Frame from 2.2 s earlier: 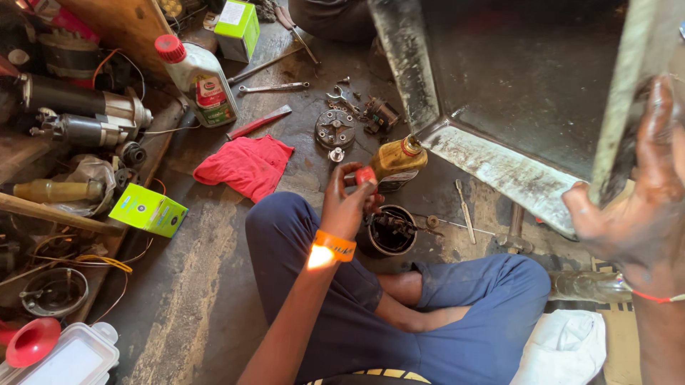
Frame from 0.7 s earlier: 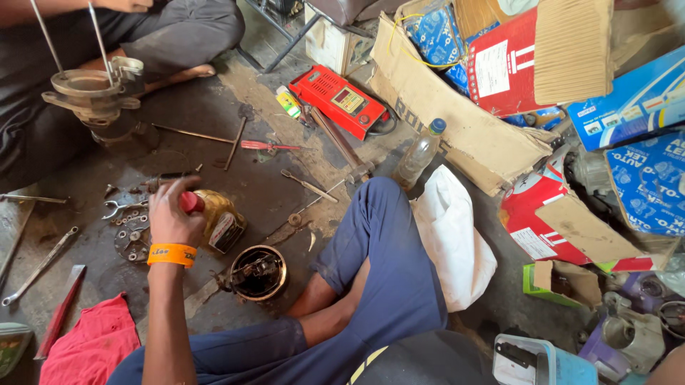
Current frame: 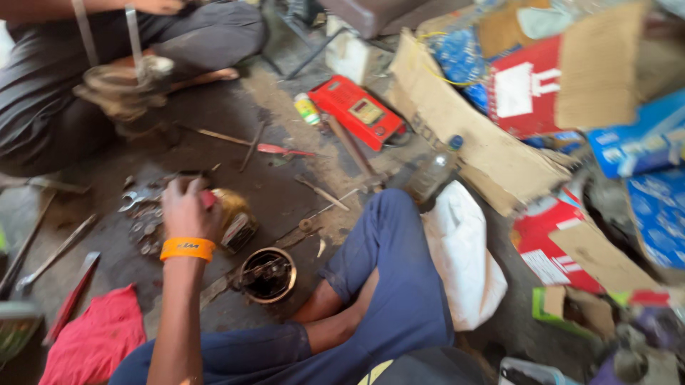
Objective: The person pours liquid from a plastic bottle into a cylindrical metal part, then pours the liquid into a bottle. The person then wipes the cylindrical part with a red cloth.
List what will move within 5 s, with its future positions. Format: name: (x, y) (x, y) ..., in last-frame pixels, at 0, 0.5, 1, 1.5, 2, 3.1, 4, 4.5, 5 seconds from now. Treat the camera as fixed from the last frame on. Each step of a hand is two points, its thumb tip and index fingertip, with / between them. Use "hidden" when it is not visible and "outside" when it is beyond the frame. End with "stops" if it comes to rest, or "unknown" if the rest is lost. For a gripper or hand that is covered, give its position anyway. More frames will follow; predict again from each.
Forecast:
yellow plastic oil bottle: (231, 219) (239, 215) (245, 206) (229, 208) (224, 206) outside outside stops
red bottle cap: (207, 199) (227, 195) (207, 198) (216, 197) (209, 195) hidden outside stops
red cloth: (96, 336) (96, 336) (96, 336) (96, 336) (96, 336) (96, 336) (123, 236) (270, 220) (267, 228)
left hand: (219, 197)/(208, 176) (218, 214)/(188, 182) (252, 217)/(211, 196) (250, 219)/(211, 200) (249, 217)/(216, 204) (40, 339)/outside outside (253, 199)/(243, 183) (252, 218)/(250, 223)
right hand: (575, 197)/(570, 182) (276, 190)/(262, 176) (212, 208)/(174, 188) (217, 199)/(213, 178) (217, 194)/(230, 174) outside (119, 193)/(131, 194) (212, 128)/(224, 110) (283, 224)/(279, 209)

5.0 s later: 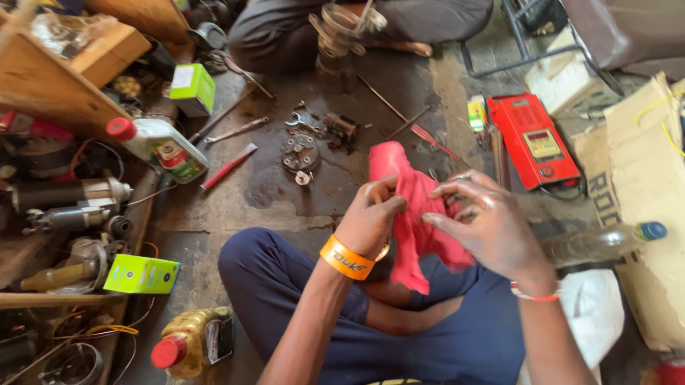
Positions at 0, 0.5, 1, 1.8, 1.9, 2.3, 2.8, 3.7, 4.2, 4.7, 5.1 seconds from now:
red cloth: (417, 214) (391, 200) (417, 229) (426, 258) (423, 269) (453, 240) (487, 203) (408, 208) (410, 187) (372, 163) (369, 179)
cylindrical metal motor housing: (383, 255) (383, 255) (383, 255) (383, 255) (383, 255) (383, 255) (383, 255) (377, 216) (371, 203) (361, 199) (355, 211)
left hand: (409, 198)/(403, 201) (399, 216)/(392, 179) (336, 253)/(355, 201) (455, 329)/(450, 320) (444, 311)/(444, 301) (405, 191)/(399, 177) (384, 243)/(383, 225) (384, 239)/(353, 197) (349, 186)/(367, 184) (332, 185)/(362, 179) (324, 191)/(355, 181)
right hand: (436, 218)/(438, 204) (422, 234)/(422, 229) (559, 165)/(561, 163) (445, 265)/(431, 256) (432, 270)/(419, 257) (489, 245)/(472, 236) (527, 191)/(507, 179) (405, 219)/(382, 218) (416, 185)/(408, 178) (380, 155)/(390, 172) (380, 171)/(381, 185)

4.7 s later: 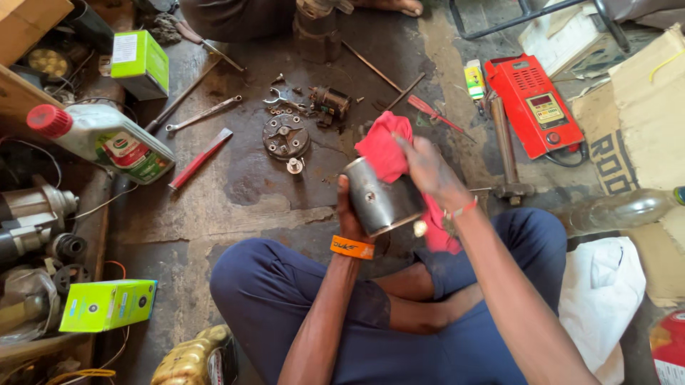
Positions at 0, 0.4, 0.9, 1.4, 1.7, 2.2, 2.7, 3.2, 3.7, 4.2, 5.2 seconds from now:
red cloth: (387, 150) (386, 169) (389, 210) (388, 217) (383, 248) (390, 210) (395, 188) (410, 196) (434, 203) (418, 237) (404, 205)
cylindrical metal motor housing: (382, 195) (383, 216) (370, 220) (364, 211) (364, 234) (373, 225) (386, 212) (387, 211) (398, 210) (426, 214) (386, 194)
left hand: (340, 178)/(371, 167) (335, 187)/(367, 172) (327, 202)/(358, 185) (327, 204)/(360, 184) (334, 214)/(368, 189) (327, 199)/(367, 178) (346, 174)/(373, 165) (359, 176)/(380, 167) (365, 178)/(381, 168) (438, 183)/(390, 189) (361, 173)/(382, 161)
right hand: (398, 140)/(405, 159) (400, 160)/(397, 175) (404, 196)/(390, 189) (393, 214)/(390, 178) (400, 254)/(393, 206) (399, 177)/(381, 183) (407, 159)/(392, 170) (421, 166)/(403, 163) (440, 189)/(417, 175) (450, 195)/(426, 188) (413, 182)/(406, 170)

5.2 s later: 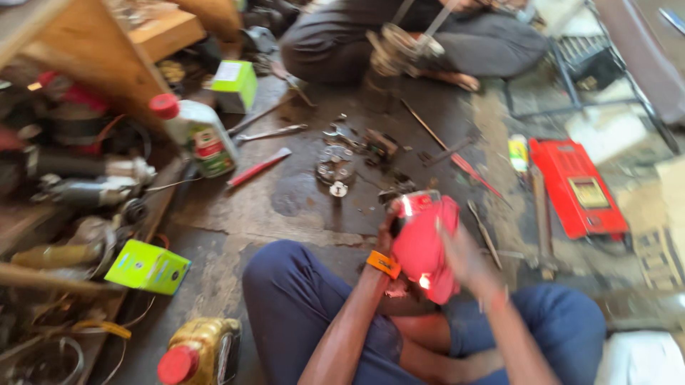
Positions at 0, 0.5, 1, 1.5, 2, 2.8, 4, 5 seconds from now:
red cloth: (426, 246) (418, 257) (414, 240) (410, 257) (420, 258) (432, 241) (444, 258) (409, 261)
cylindrical metal motor housing: (415, 216) (416, 219) (412, 213) (413, 214) (414, 221) (408, 216) (434, 222) (420, 218)
left hand: (394, 205)/(415, 201) (391, 202)/(408, 199) (389, 204)/(424, 206) (388, 197)/(410, 191) (385, 198)/(413, 198) (375, 191)/(409, 189) (434, 221)/(442, 224) (400, 213)/(424, 213)
right hand: (439, 225)/(434, 215) (428, 230)/(452, 221) (402, 232)/(438, 212) (424, 240)/(436, 214) (446, 232)/(453, 204) (447, 198)/(446, 176) (460, 221)/(484, 206) (424, 226)/(447, 198)

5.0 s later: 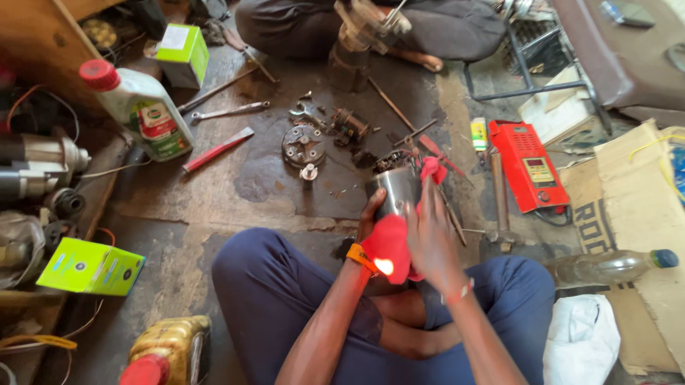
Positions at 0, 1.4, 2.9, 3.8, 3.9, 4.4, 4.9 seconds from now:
red cloth: (393, 244) (408, 195) (409, 191) (427, 218) (449, 241) (438, 245) (391, 203)
cylindrical metal motor housing: (397, 199) (396, 223) (393, 219) (395, 208) (413, 222) (418, 227) (370, 214)
left hand: (378, 195)/(400, 193) (388, 204)/(404, 193) (383, 191)/(391, 195) (374, 193)/(398, 192) (391, 195)/(406, 193) (432, 214)/(428, 215) (355, 202)/(371, 205)
right hand: (406, 208)/(428, 178) (424, 187)/(441, 167) (431, 206)/(439, 183) (444, 231)/(435, 211) (461, 223)/(437, 207) (455, 225)/(445, 214) (418, 174)/(415, 166)

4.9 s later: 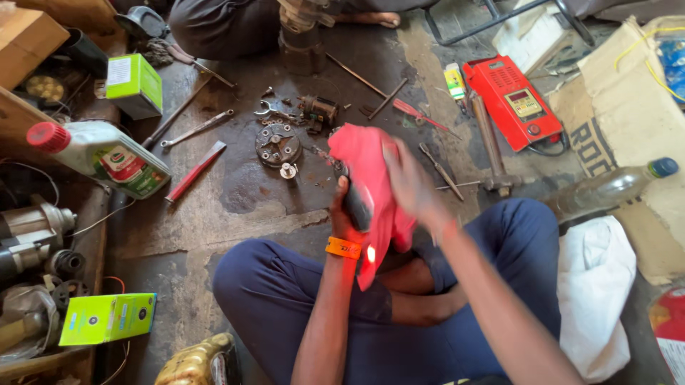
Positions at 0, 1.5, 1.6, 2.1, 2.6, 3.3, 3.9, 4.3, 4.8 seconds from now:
red cloth: (372, 187) (436, 275) (459, 250) (371, 215) (374, 199) (389, 216) (392, 246) (385, 244) (383, 247)
cylindrical metal motor housing: (358, 201) (334, 181) (331, 181) (338, 178) (330, 177) (374, 181) (397, 185) (389, 181) (385, 182)
left hand: (341, 192)/(356, 192) (294, 191)/(318, 166) (294, 190)/(318, 166) (297, 185)/(321, 168) (293, 187)/(315, 164) (339, 178)/(353, 164) (361, 180)/(381, 172) (354, 182)/(373, 171) (350, 181)/(368, 168)
right hand: (391, 152)/(389, 142) (450, 248)/(443, 235) (490, 238)/(488, 211) (359, 237)/(358, 218) (386, 228)/(375, 221) (376, 224)/(369, 218) (393, 218)/(389, 208) (401, 200)/(388, 186) (387, 213)/(382, 207)

